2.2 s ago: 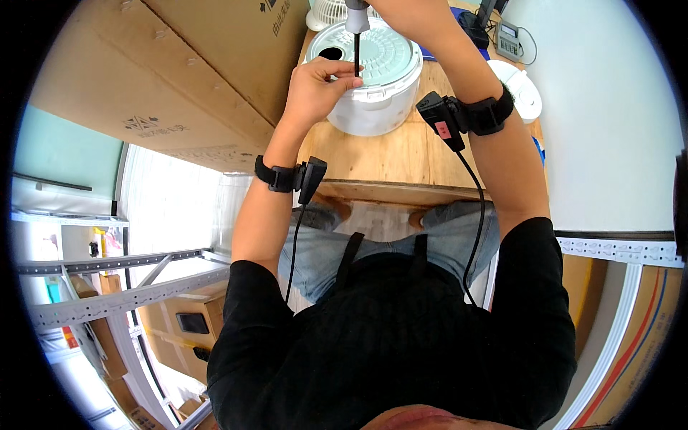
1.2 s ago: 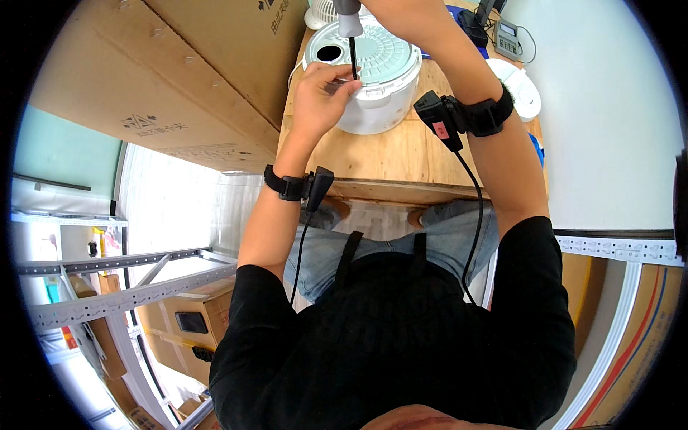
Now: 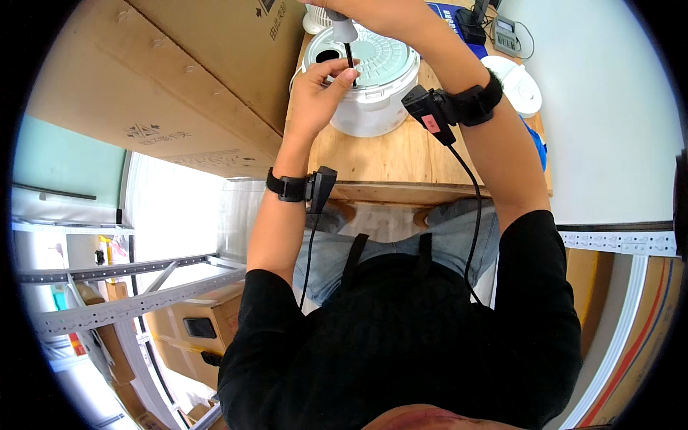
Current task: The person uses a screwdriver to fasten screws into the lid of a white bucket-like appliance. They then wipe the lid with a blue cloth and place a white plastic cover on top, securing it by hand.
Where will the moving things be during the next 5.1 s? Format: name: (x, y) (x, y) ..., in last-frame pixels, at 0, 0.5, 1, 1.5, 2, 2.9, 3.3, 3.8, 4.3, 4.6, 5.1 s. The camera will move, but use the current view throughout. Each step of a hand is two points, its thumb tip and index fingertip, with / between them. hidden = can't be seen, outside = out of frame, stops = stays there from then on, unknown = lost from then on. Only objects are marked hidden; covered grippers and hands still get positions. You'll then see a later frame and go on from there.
gray-handled screwdriver: (345, 33) (347, 35) (348, 35) (346, 34) (346, 35) (345, 36) (344, 34) (421, 55) (428, 75) (419, 77) (427, 93)
white bucket-like appliance: (363, 75) (363, 75) (363, 75) (363, 75) (363, 75) (363, 75) (363, 75) (359, 77) (348, 78) (343, 77) (349, 76)
left hand: (354, 71)/(355, 68) (354, 73)/(355, 70) (356, 72)/(356, 69) (353, 71)/(353, 69) (358, 70)/(351, 72) (366, 85)/(359, 75) (370, 94)/(361, 67) (363, 95)/(362, 73) (340, 100)/(335, 80) (379, 102)/(366, 78) (342, 99)/(339, 77)
right hand: outside outside outside outside outside outside outside (407, 6)/outside (399, 64)/(393, 41) (392, 79)/(381, 53) (393, 84)/(388, 64)

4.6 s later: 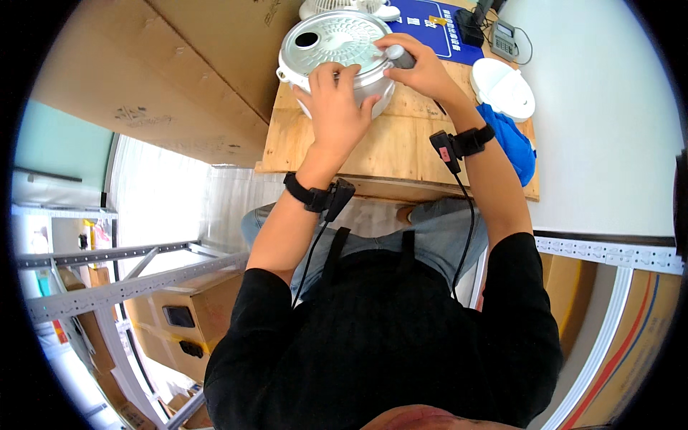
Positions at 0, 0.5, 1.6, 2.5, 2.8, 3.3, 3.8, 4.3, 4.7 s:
gray-handled screwdriver: (414, 73) (421, 90) (480, 103) (442, 87) (437, 83) (430, 82) (433, 76) (429, 78) (425, 56)
small metal screw: hidden hidden hidden (388, 130) (380, 127) (374, 122) (381, 123) (390, 121) (381, 107)
left hand: (371, 95)/(360, 69) (334, 89)/(333, 67) (413, 113)/(410, 110) (379, 125)/(385, 126) (374, 126)/(381, 126) (366, 118)/(375, 118) (374, 114)/(383, 114) (368, 119)/(368, 125) (362, 106)/(362, 102)
right hand: (386, 73)/(378, 45) (387, 77)/(384, 57) (494, 75)/(494, 67) (471, 49)/(473, 39) (468, 44)/(470, 33) (464, 42)/(468, 33) (478, 37)/(475, 17) (464, 33)/(460, 18) (468, 5)/outside

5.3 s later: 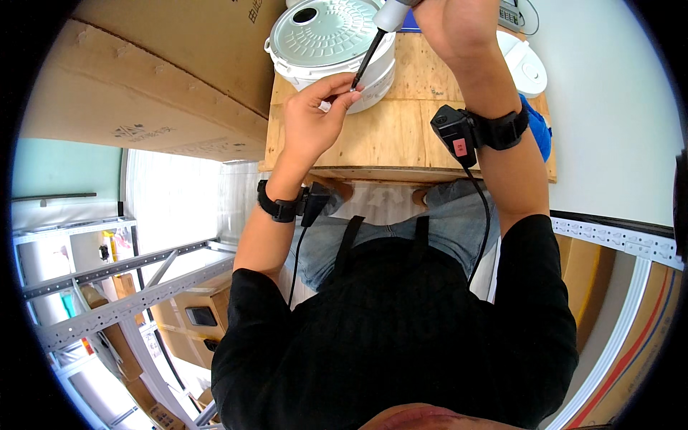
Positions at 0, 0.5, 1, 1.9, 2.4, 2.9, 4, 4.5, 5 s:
gray-handled screwdriver: (390, 17) (369, 25) (347, 1) (345, 0) outside outside outside outside (342, 0)
small metal screw: (353, 88) (356, 91) (352, 51) (356, 54) hidden hidden (356, 54) stops
left hand: (354, 92)/(352, 75) (356, 94)/(356, 74) (350, 52)/(346, 39) (356, 37)/(352, 36) (356, 36)/(356, 32) (356, 36)/(356, 34) (356, 33)/(354, 30) (355, 35)/(353, 30) (359, 34)/(352, 36)

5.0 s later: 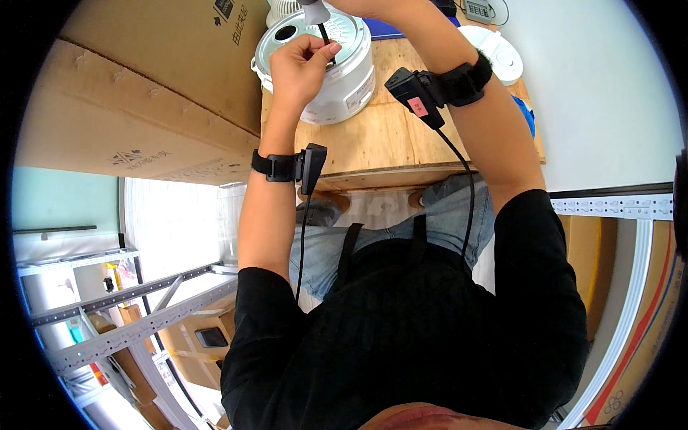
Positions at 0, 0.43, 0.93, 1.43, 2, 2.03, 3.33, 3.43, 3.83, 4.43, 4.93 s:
gray-handled screwdriver: (317, 15) (323, 14) (350, 1) (417, 28) (398, 50) (397, 51) (466, 78) (468, 79) (468, 74) (433, 47) (399, 37)
small metal screw: hidden hidden hidden hidden hidden hidden (412, 95) (411, 97) (415, 94) (399, 101) (363, 102)
left hand: (337, 45)/(331, 48) (337, 46)/(335, 45) (353, 63)/(342, 47) (341, 68)/(341, 59) (294, 94)/(298, 81) (292, 95)/(296, 82) (412, 100)/(410, 92) (412, 100)/(409, 95) (414, 95)/(411, 93) (383, 108)/(382, 93) (363, 108)/(363, 91)
right hand: outside outside outside outside (352, 31)/(367, 32) (351, 33)/(366, 34) (462, 38)/(461, 39) (466, 40)/(463, 39) (467, 34)/(465, 35) outside outside

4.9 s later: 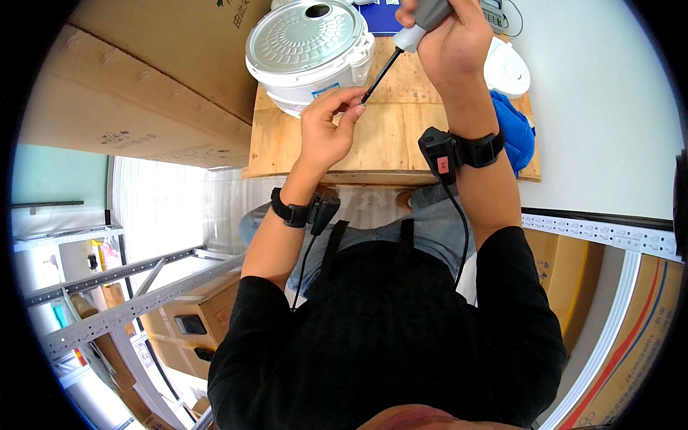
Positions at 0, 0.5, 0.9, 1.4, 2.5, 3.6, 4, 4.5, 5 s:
gray-handled screwdriver: (410, 38) (401, 40) (365, 57) (301, 2) (285, 8) stops
small metal screw: (362, 102) (352, 112) (357, 126) (307, 61) (303, 66) stops
left hand: (362, 107)/(364, 90) (356, 118)/(357, 95) (359, 130)/(367, 108) (305, 62)/(306, 40) (312, 48)/(317, 42) (316, 47)/(313, 49) (311, 44)/(306, 47) (313, 47)/(309, 49) (305, 47)/(315, 47)

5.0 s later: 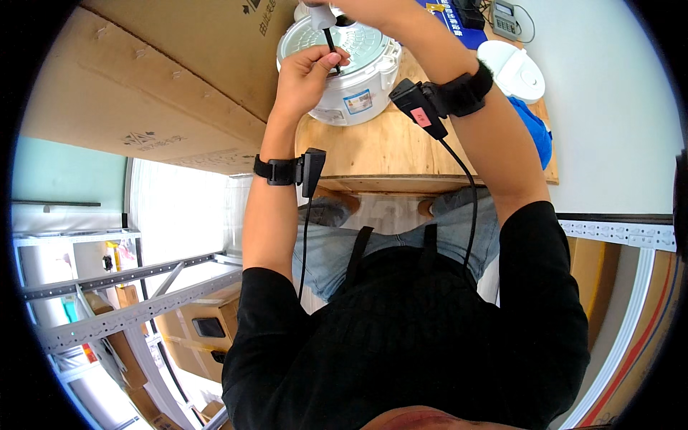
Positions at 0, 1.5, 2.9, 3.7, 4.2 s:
gray-handled screwdriver: (323, 19) (316, 20) (407, 25) (418, 45) (414, 40)
white bucket-like appliance: (340, 66) (340, 66) (337, 63) (347, 58) (354, 55)
left hand: (335, 55)/(344, 55) (333, 55)/(340, 55) (374, 80)/(366, 59) (356, 86)/(356, 65) (345, 82)/(349, 61)
right hand: outside outside (372, 21)/(392, 13) (384, 37)/(399, 32) (388, 43)/(405, 41)

